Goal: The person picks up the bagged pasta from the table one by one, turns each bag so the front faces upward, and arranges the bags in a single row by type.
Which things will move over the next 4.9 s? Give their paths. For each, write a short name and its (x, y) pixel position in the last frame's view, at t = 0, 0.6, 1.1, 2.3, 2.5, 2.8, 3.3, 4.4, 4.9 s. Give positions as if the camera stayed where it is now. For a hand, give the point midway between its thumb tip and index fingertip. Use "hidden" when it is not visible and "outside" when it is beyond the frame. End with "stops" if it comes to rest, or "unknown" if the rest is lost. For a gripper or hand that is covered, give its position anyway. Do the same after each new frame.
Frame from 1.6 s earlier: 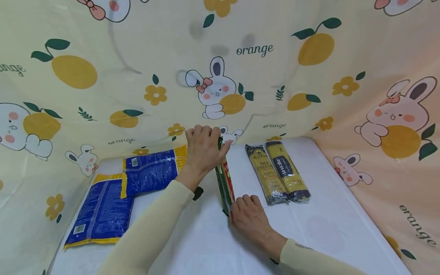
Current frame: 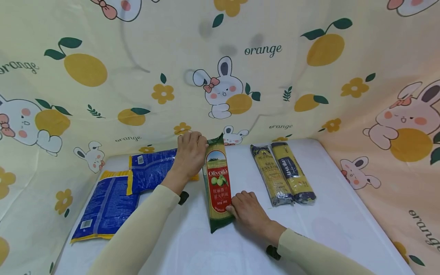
green and red spaghetti pack: (218, 182) (227, 191) (237, 191) (238, 194) (239, 191) (242, 185) (244, 179) stops
left hand: (210, 143) (213, 149) (224, 151) (240, 193) (241, 191) unknown
right hand: (234, 209) (244, 210) (253, 210) (242, 209) (244, 206) (247, 198) (249, 191) (249, 191) unknown

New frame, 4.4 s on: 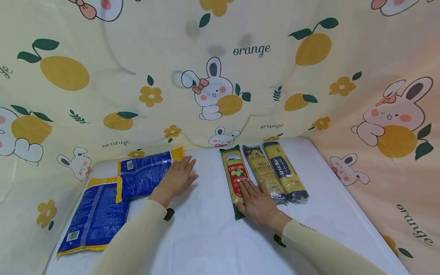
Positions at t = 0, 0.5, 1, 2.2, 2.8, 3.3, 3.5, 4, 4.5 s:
blue orecchiette pasta bag: (153, 173) (153, 173) (156, 174) (175, 192) (197, 207) stops
left hand: (200, 167) (163, 164) (167, 168) (192, 190) (201, 205) (200, 212) unknown

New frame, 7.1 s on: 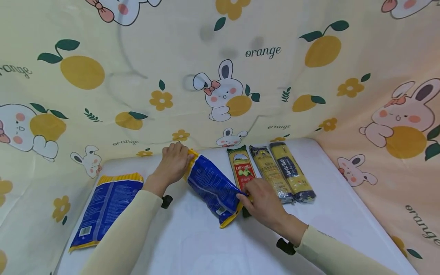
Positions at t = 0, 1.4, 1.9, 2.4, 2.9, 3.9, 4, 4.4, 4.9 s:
blue orecchiette pasta bag: (214, 187) (222, 187) (215, 190) (211, 193) (210, 197) (204, 202) (204, 201) (202, 198) (209, 194)
left hand: (193, 157) (208, 154) (199, 161) (196, 164) (194, 163) (186, 170) (187, 170) (189, 170) (190, 165)
right hand: (244, 196) (241, 201) (222, 213) (213, 216) (205, 227) (229, 213) (227, 214) (222, 210) (236, 207)

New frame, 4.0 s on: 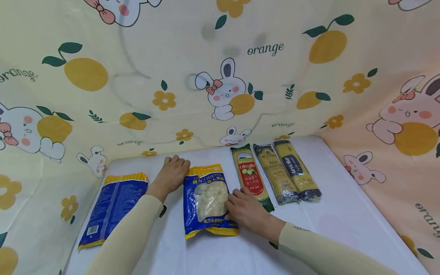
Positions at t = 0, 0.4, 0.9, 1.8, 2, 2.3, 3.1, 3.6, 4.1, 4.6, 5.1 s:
blue orecchiette pasta bag: (208, 200) (206, 198) (213, 193) (213, 198) (212, 198) (212, 198) (214, 191) (217, 187) (215, 183) stops
left hand: (191, 169) (193, 169) (194, 165) (204, 172) (217, 189) (217, 203) (221, 197) (221, 193) (219, 190) (219, 190) (211, 189)
right hand: (231, 213) (226, 209) (240, 206) (233, 212) (234, 206) (223, 199) (226, 192) (227, 189) (223, 184) unknown

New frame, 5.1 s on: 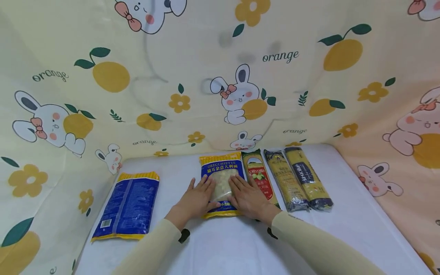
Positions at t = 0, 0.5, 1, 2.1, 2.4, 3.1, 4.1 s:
blue orecchiette pasta bag: (128, 205) (131, 206) (135, 205) (174, 218) (176, 217) (176, 218) (184, 192)
left hand: (220, 191) (150, 186) (144, 189) (181, 199) (194, 179) (194, 179) (171, 161)

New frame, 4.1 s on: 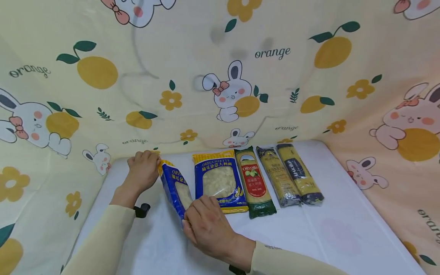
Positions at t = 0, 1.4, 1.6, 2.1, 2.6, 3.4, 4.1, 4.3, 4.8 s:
blue orecchiette pasta bag: (177, 192) (175, 199) (175, 199) (172, 205) (168, 209) (164, 211) (164, 207) (166, 199) (166, 198)
left hand: (163, 160) (169, 168) (168, 169) (164, 173) (158, 177) (157, 180) (156, 175) (157, 167) (160, 168)
right hand: (191, 219) (186, 218) (182, 222) (171, 233) (196, 219) (185, 225) (188, 218) (192, 209) (189, 212)

